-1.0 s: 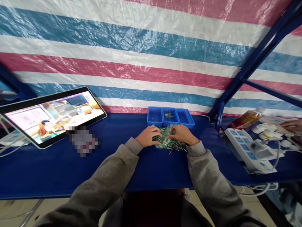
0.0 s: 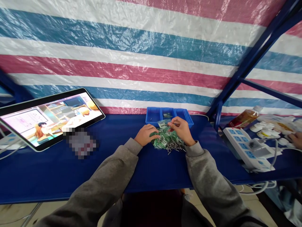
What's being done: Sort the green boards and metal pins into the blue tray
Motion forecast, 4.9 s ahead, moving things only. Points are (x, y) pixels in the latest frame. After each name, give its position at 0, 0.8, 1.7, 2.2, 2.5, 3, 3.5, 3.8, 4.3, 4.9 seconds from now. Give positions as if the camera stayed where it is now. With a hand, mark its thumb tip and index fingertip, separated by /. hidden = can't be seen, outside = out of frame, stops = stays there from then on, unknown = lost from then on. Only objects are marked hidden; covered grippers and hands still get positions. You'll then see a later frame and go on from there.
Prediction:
left hand: (161, 137)/(158, 134) (159, 128)/(156, 135) (157, 128)/(156, 130) (157, 128)/(156, 128) (157, 126)/(159, 124) (158, 127)/(157, 125) (158, 126)/(156, 119) (160, 129)/(159, 128) (157, 125)/(159, 125) (158, 127)/(158, 119)
right hand: (167, 123)/(172, 124) (167, 127)/(162, 127) (162, 129)/(162, 132) (167, 128)/(161, 120) (166, 127)/(162, 127) (167, 126)/(163, 121) (166, 128)/(160, 126) (163, 128)/(161, 128) (165, 128)/(161, 128) (167, 128)/(160, 126)

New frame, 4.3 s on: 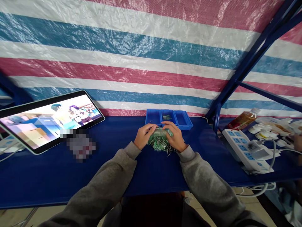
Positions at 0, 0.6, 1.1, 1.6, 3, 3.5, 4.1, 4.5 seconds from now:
small green board in clear wrap: (159, 131) (159, 127) (160, 128) (159, 130) (167, 119) stops
left hand: (157, 127)/(158, 127) (158, 129)/(157, 121) (160, 131)/(158, 130) (155, 126)/(154, 134) (155, 137)/(154, 138) (157, 131)/(158, 133) (157, 131)/(159, 130) (155, 128)/(156, 129)
right hand: (164, 131)/(161, 130) (167, 130)/(160, 128) (163, 129)/(162, 125) (163, 129)/(162, 131) (165, 134)/(167, 135) (162, 131)/(162, 132) (164, 130)/(164, 132) (163, 131)/(162, 129)

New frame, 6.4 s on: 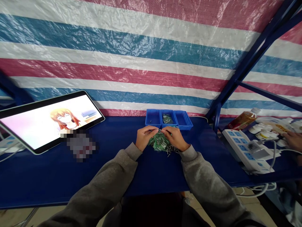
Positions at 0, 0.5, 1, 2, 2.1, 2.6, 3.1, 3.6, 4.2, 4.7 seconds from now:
thin metal pin: (160, 130) (163, 126) (159, 131) (174, 121) (174, 123) hidden hidden hidden hidden hidden
left hand: (159, 130)/(158, 131) (158, 131)/(160, 130) (157, 130)/(157, 129) (154, 123)/(154, 119) (155, 130)/(156, 130) (157, 134)/(158, 135) (157, 134)/(159, 135) (158, 135)/(159, 136) (156, 133)/(158, 134) (155, 132)/(157, 129)
right hand: (162, 130)/(161, 134) (167, 125)/(164, 125) (160, 134)/(160, 133) (175, 121)/(173, 123) (175, 122)/(175, 126) (181, 132)/(182, 132) (180, 135)/(182, 133) (180, 134)/(182, 132) stops

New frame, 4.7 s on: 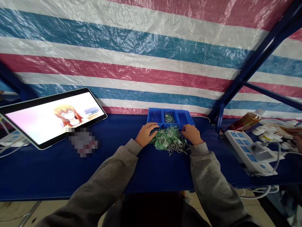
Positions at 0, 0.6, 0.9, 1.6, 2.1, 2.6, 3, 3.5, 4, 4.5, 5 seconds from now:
small clear plastic bag: hidden hidden hidden (177, 126) (164, 129) (162, 128) (162, 130) (161, 128) (162, 129) (162, 130) (183, 118)
right hand: (182, 131)/(183, 131) (183, 134)/(183, 132) (183, 133)/(182, 132) (177, 126)/(177, 127) (167, 129)/(166, 129) (165, 129)/(164, 130) (168, 131)/(160, 127) (166, 129)/(163, 130) (169, 130)/(162, 124) (165, 129)/(164, 130) (181, 119)/(181, 121)

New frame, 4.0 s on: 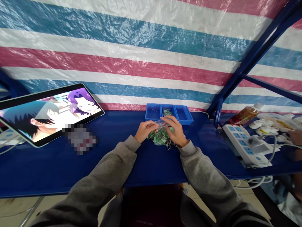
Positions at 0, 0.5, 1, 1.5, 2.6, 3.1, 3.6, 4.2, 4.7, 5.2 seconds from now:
small clear plastic bag: (160, 124) (159, 125) (181, 113) stops
small green board in clear wrap: hidden hidden hidden (166, 128) (164, 125) (162, 125) stops
left hand: (160, 126)/(158, 128) (158, 123)/(158, 122) (156, 124)/(157, 126) (162, 140)/(163, 132) (162, 130)/(158, 116) (159, 126)/(159, 129) (159, 124)/(158, 117) (162, 128)/(157, 133) (160, 127)/(159, 128) (160, 126)/(159, 127)
right hand: (167, 126)/(160, 120) (163, 125)/(162, 126) (179, 114)/(179, 116) (168, 129)/(172, 127) (167, 122)/(168, 124) (168, 125)/(163, 122) (165, 125)/(162, 125) (163, 128)/(163, 128) (161, 130)/(164, 132) (161, 128)/(167, 132)

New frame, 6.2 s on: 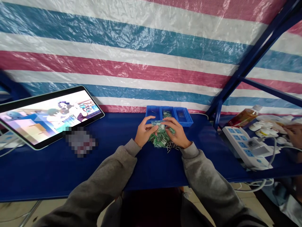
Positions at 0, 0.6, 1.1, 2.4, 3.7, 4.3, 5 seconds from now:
small green board in clear wrap: (159, 125) (160, 125) (161, 126) (172, 124) (172, 124) hidden hidden
thin metal pin: hidden hidden hidden hidden (162, 133) (160, 128) (159, 127)
left hand: (159, 126)/(156, 118) (159, 127)/(157, 130) (159, 127)/(160, 124) (157, 137)/(157, 136) (159, 133)/(158, 135) (159, 128)/(159, 128) (157, 127)/(157, 129)
right hand: (166, 129)/(160, 125) (168, 126)/(162, 118) (163, 127)/(162, 124) (163, 134)/(165, 135) (161, 136)/(162, 134) (162, 127)/(164, 131) (162, 128)/(163, 128)

